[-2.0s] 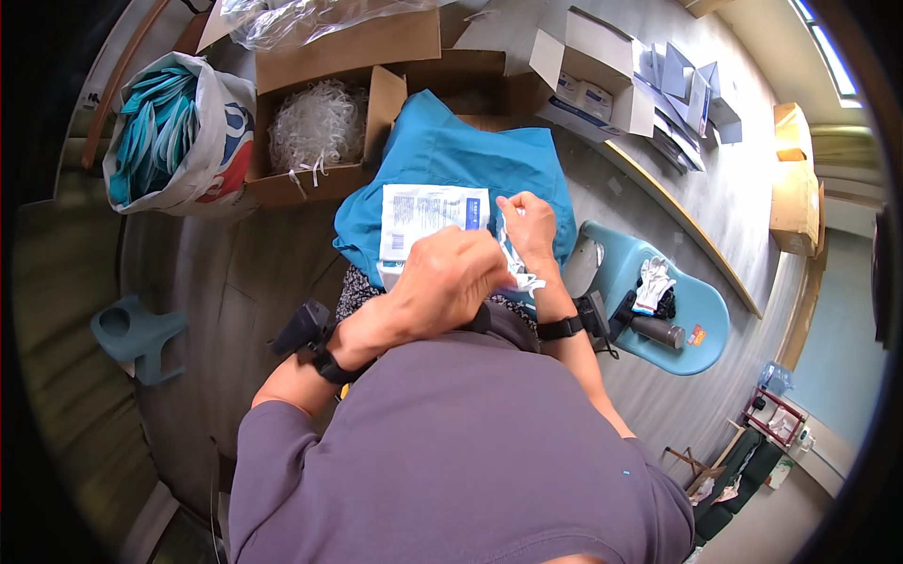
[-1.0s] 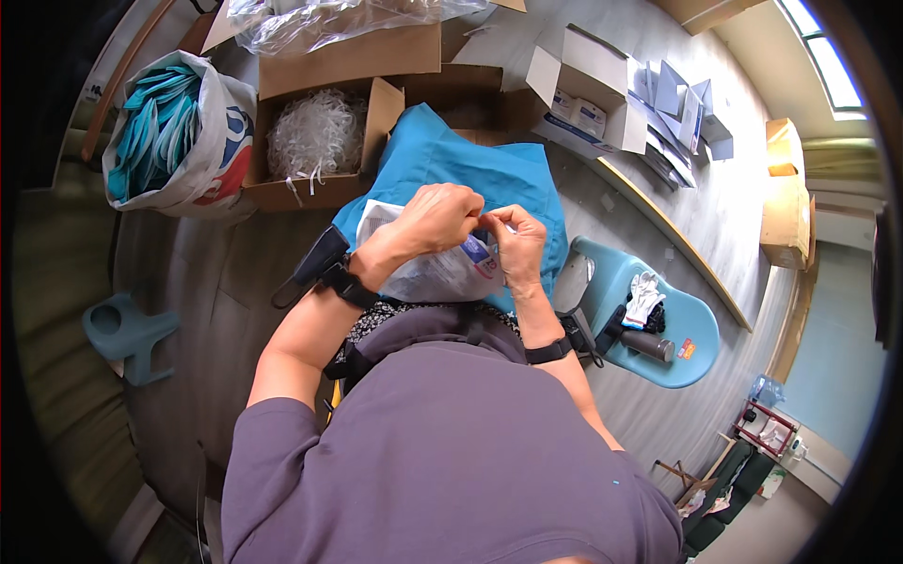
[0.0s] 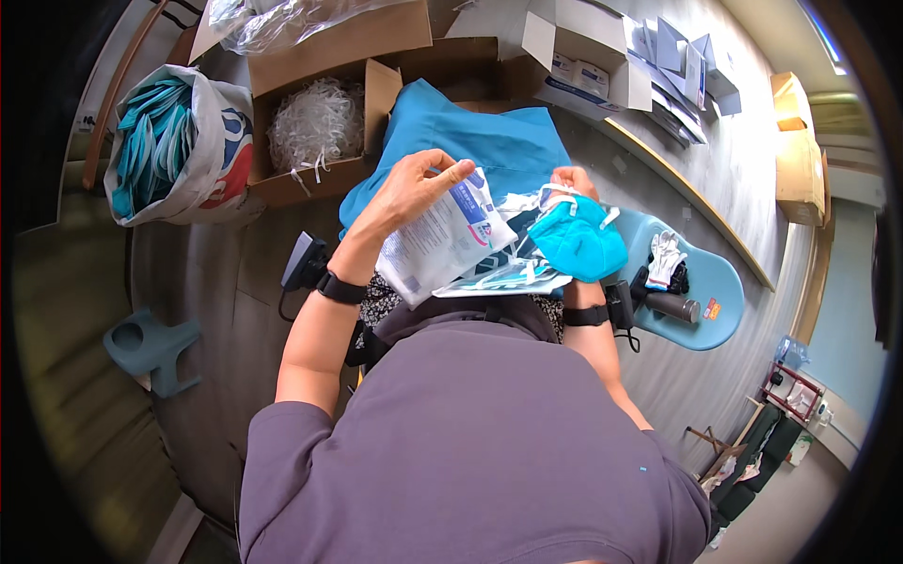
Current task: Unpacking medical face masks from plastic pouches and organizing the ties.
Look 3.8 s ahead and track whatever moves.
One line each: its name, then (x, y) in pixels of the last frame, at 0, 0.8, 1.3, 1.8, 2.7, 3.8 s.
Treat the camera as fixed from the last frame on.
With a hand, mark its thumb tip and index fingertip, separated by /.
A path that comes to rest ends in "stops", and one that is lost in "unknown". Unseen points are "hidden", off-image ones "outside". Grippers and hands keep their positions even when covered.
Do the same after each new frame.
white plastic mask pouch: (442, 237) (511, 260) (463, 219) (459, 230) (432, 228) (602, 184)
white plastic mask pouch: (391, 257) (391, 257) (391, 257) (391, 257) (392, 269) (479, 238)
teal face mask with white ties: (578, 240) (531, 172) (504, 155) stops
left hand: (472, 162)/(454, 178) (496, 294)/(517, 241) (437, 203)/(449, 191) (433, 235)/(441, 212) (426, 220)/(429, 227) (482, 223)/(477, 213)
right hand: (552, 173)/(556, 173) (540, 214)/(545, 205) (556, 209)/(560, 201) (491, 211)/(496, 173) (472, 224)/(481, 199) (621, 207)/(620, 191)

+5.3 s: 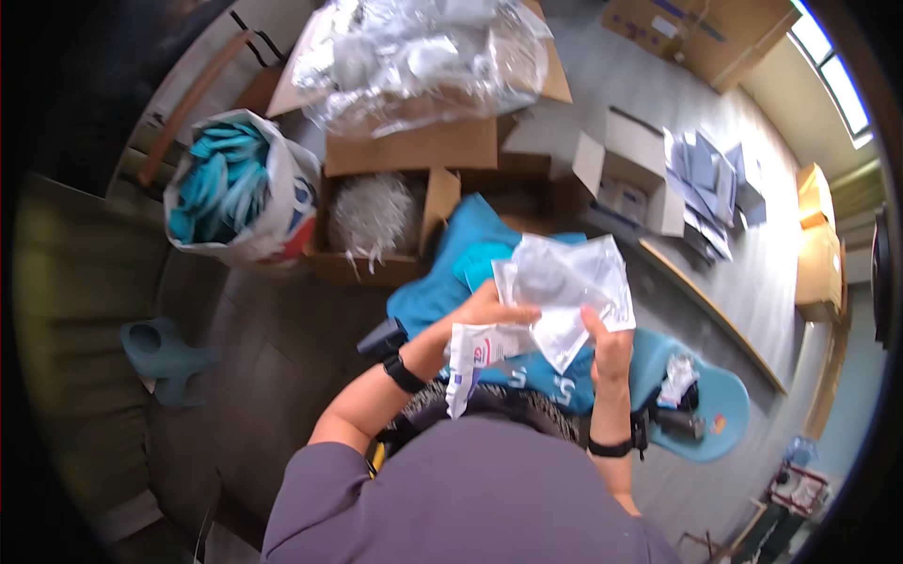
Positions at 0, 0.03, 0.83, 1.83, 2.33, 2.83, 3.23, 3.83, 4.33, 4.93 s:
teal face mask with white ties: (487, 264) (487, 264) (487, 264) (487, 264) (487, 264) (528, 290) (550, 287) (550, 336) (537, 331) (564, 330)
blue fabric bag with white print: (459, 275) (459, 275) (459, 275) (508, 323) (498, 321) stops
left hand: (538, 312)/(543, 286) (532, 308)/(537, 283) (443, 140)/(437, 134) (383, 329)/(379, 339) (446, 305)/(437, 301) (507, 315)/(503, 314) (522, 347)/(514, 350) (516, 314)/(526, 339) (523, 339)/(519, 361) (536, 373)/(518, 396)
right hand: (590, 306)/(601, 280) (588, 303)/(597, 280) (595, 313)/(596, 306) (549, 408)/(555, 396) (536, 298)/(546, 286) (552, 281)/(553, 290) (575, 275)/(575, 281) (565, 315)/(571, 282) (527, 344)/(541, 346) (619, 295)/(629, 323)

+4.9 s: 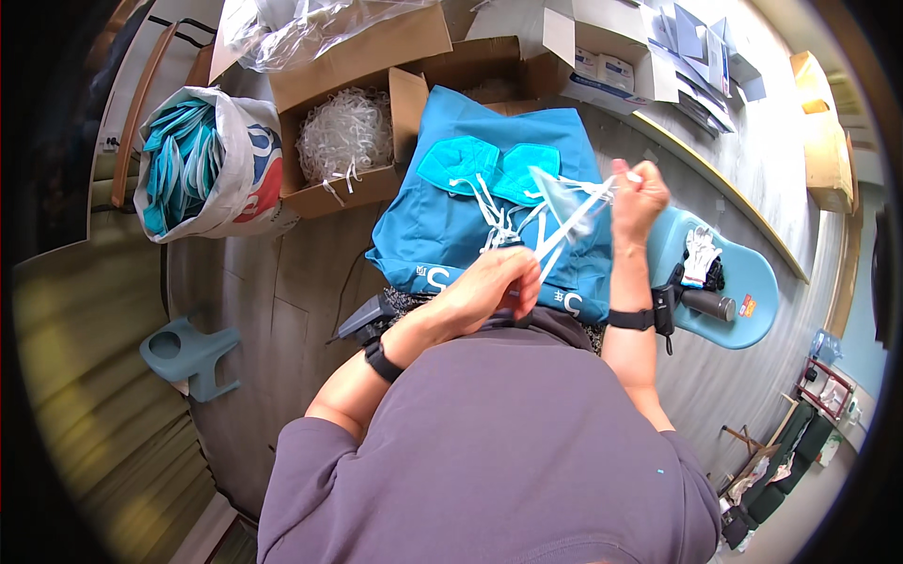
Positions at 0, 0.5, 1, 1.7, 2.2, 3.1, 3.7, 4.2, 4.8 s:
teal face mask with white ties: (560, 202) (556, 254) (533, 254) (541, 261) (564, 233) (568, 235) (571, 236) (556, 280) (551, 281)
teal face mask with white ties: (457, 164) (457, 164) (456, 163) (453, 180) (539, 141) (482, 204) (498, 197) (571, 227) (590, 236)
left hand: (536, 255)/(521, 284) (509, 241)/(540, 248) (460, 198)/(470, 200) (498, 214)/(506, 229) (507, 251)/(507, 272) (496, 232)/(499, 261) (502, 251)/(486, 275) (504, 233)/(511, 259) (523, 224)/(524, 242)
right hand: (617, 160)/(636, 189) (599, 193)/(615, 209) (488, 194)/(492, 188) (487, 183)/(485, 204) (592, 133)/(579, 141) (497, 225)/(503, 235) (563, 168)/(578, 183) (568, 210)/(580, 227) (612, 231)/(610, 248)

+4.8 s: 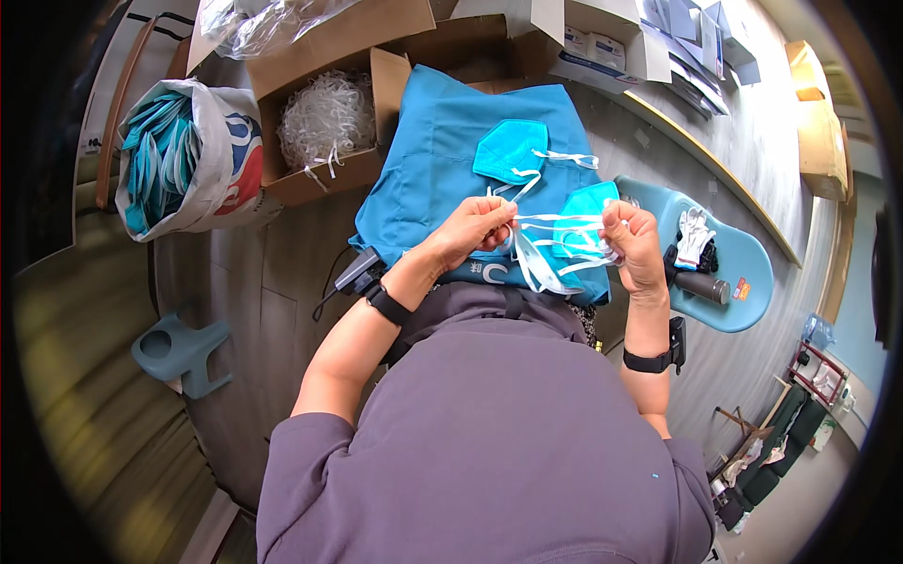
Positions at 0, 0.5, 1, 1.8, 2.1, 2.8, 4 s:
teal face mask with white ties: (511, 151) (516, 150) (524, 149) (521, 171) (522, 166) (514, 139) (482, 149)
teal face mask with white ties: (543, 265) (633, 223) (614, 224) (581, 227) (582, 227) (569, 199) (542, 211)
teal face mask with white ties: (586, 219) (669, 219) hidden hidden hidden hidden hidden
left hand: (513, 205)/(514, 224) (517, 189)/(519, 197) (534, 194)/(538, 209) (537, 194)/(535, 207) (526, 200)/(526, 222) (516, 190)/(513, 230) (494, 174)/(504, 198)
right hand: (608, 213)/(605, 230) (723, 219)/(718, 182) (589, 160)/(594, 159) (568, 188)/(557, 163) (560, 156)/(552, 158) (583, 133)/(573, 135) (566, 159)/(556, 173)

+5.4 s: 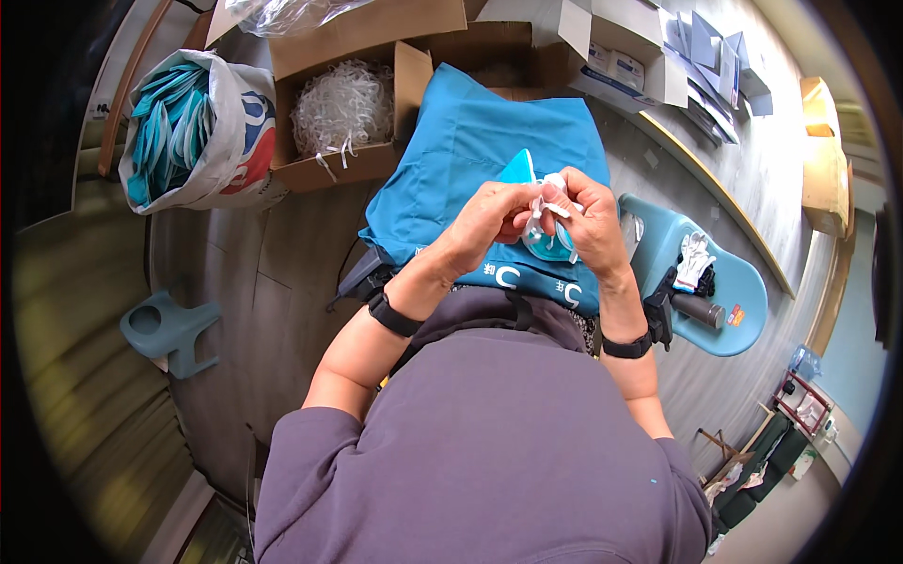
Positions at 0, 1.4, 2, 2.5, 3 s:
teal face mask with white ties: (521, 171) (531, 193) (569, 161) (591, 167) (557, 167)
teal face mask with white ties: (550, 243) (576, 228) (581, 227) (589, 235) (581, 176)
left hand: (542, 198)/(546, 224) (546, 242)/(538, 261) (562, 229)/(563, 240) (533, 210)/(539, 220) (543, 204)/(547, 215)
right hand: (546, 189)/(548, 204) (602, 158)/(602, 158) (612, 153)/(597, 158) (632, 162)/(619, 165) (619, 163)/(602, 175)

